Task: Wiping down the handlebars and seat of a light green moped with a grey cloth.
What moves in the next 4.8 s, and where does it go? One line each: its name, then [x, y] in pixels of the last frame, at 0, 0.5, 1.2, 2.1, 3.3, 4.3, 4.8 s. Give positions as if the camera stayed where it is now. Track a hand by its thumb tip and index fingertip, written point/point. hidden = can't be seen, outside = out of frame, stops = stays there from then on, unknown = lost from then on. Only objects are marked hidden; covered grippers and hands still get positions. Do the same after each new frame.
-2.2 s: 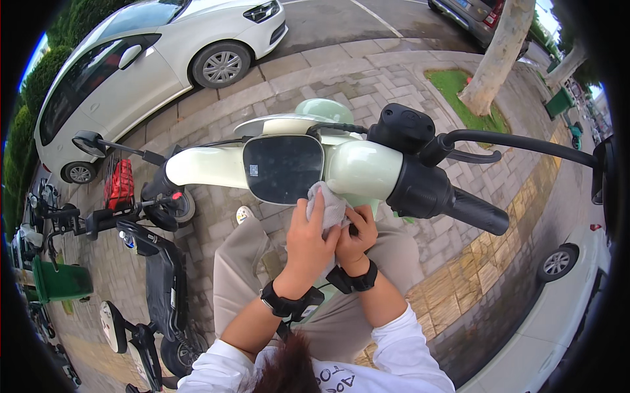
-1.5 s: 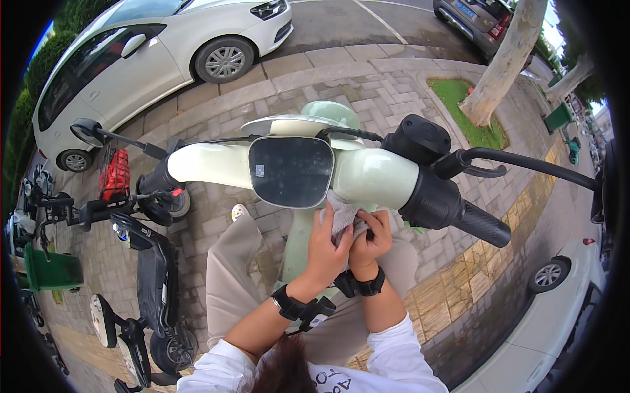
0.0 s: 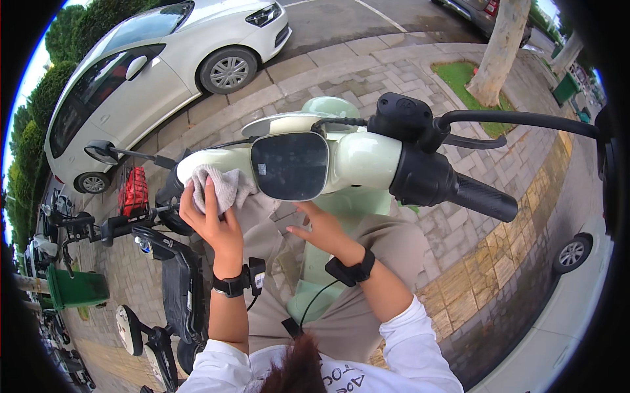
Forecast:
grey cloth: [226, 189] [207, 201] [300, 221] [317, 208] [360, 125] [278, 205] [303, 194]
left hand: [222, 201]/[211, 175] [250, 188]/[249, 173] [292, 222]/[288, 204] [304, 210]/[307, 206] [308, 207]/[309, 200] [244, 208]/[256, 198] [289, 198]/[302, 193]
right hand: [292, 230]/[297, 201] [303, 222]/[306, 199] [316, 235]/[316, 206] [341, 199]/[341, 187] [350, 198]/[360, 184] [304, 203]/[291, 198] [356, 183]/[355, 178]

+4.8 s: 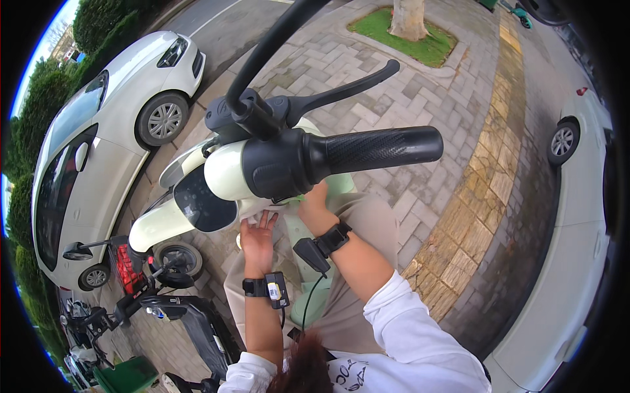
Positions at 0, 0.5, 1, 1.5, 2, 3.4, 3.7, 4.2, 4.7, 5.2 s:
grey cloth: [256, 208] [268, 214] [278, 215] [279, 212] [247, 248] [157, 273] [153, 261] [164, 248] [155, 253] [162, 254]
left hand: [245, 218]/[254, 207] [257, 230]/[267, 221] [272, 226]/[281, 219] [266, 231]/[276, 223] [214, 264]/[222, 257] [154, 288]/[151, 283] [148, 277]/[145, 270] [171, 247]/[167, 232] [150, 243]/[147, 234] [167, 249]/[169, 231]
right hand: [302, 174]/[300, 169] [288, 183]/[284, 182] [309, 208]/[310, 201] [296, 195]/[296, 194] [274, 237]/[273, 222] [163, 261]/[149, 254] [160, 234]/[151, 234] [162, 232]/[156, 228] [147, 229]/[145, 223] [157, 245]/[156, 231]

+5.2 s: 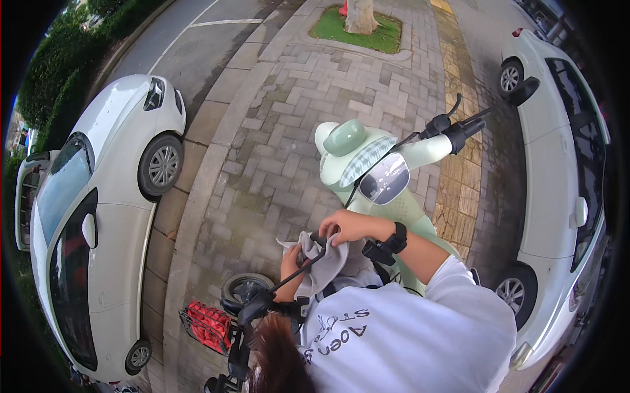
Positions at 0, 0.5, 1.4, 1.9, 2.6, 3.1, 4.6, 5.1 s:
grey cloth: [321, 260] [302, 267] [426, 294] [437, 308] [451, 281] [463, 301] [473, 312] [436, 329]
left hand: [307, 261]/[303, 244] [280, 253]/[280, 246] [421, 292]/[428, 279] [434, 304]/[439, 283] [450, 277]/[461, 271] [460, 299]/[467, 293] [459, 318]/[467, 312] [421, 327]/[427, 323]
right hand: [335, 246]/[323, 237] [331, 275]/[329, 271] [438, 310]/[455, 289] [440, 315]/[445, 308] [454, 285]/[456, 280] [466, 309]/[469, 304] [472, 324]/[475, 317] [438, 343]/[439, 338]

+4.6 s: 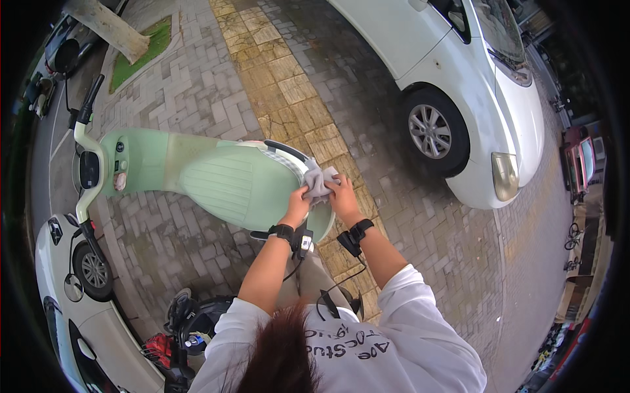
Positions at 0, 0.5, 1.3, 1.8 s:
grey cloth: [318, 182] [287, 233] [298, 211] [300, 232]
left hand: [307, 202]/[312, 188] [272, 242]/[278, 233] [291, 226]/[288, 211] [298, 250]/[290, 240]
right hand: [332, 196]/[325, 185] [299, 248]/[293, 241] [312, 213]/[307, 202] [314, 228]/[307, 223]

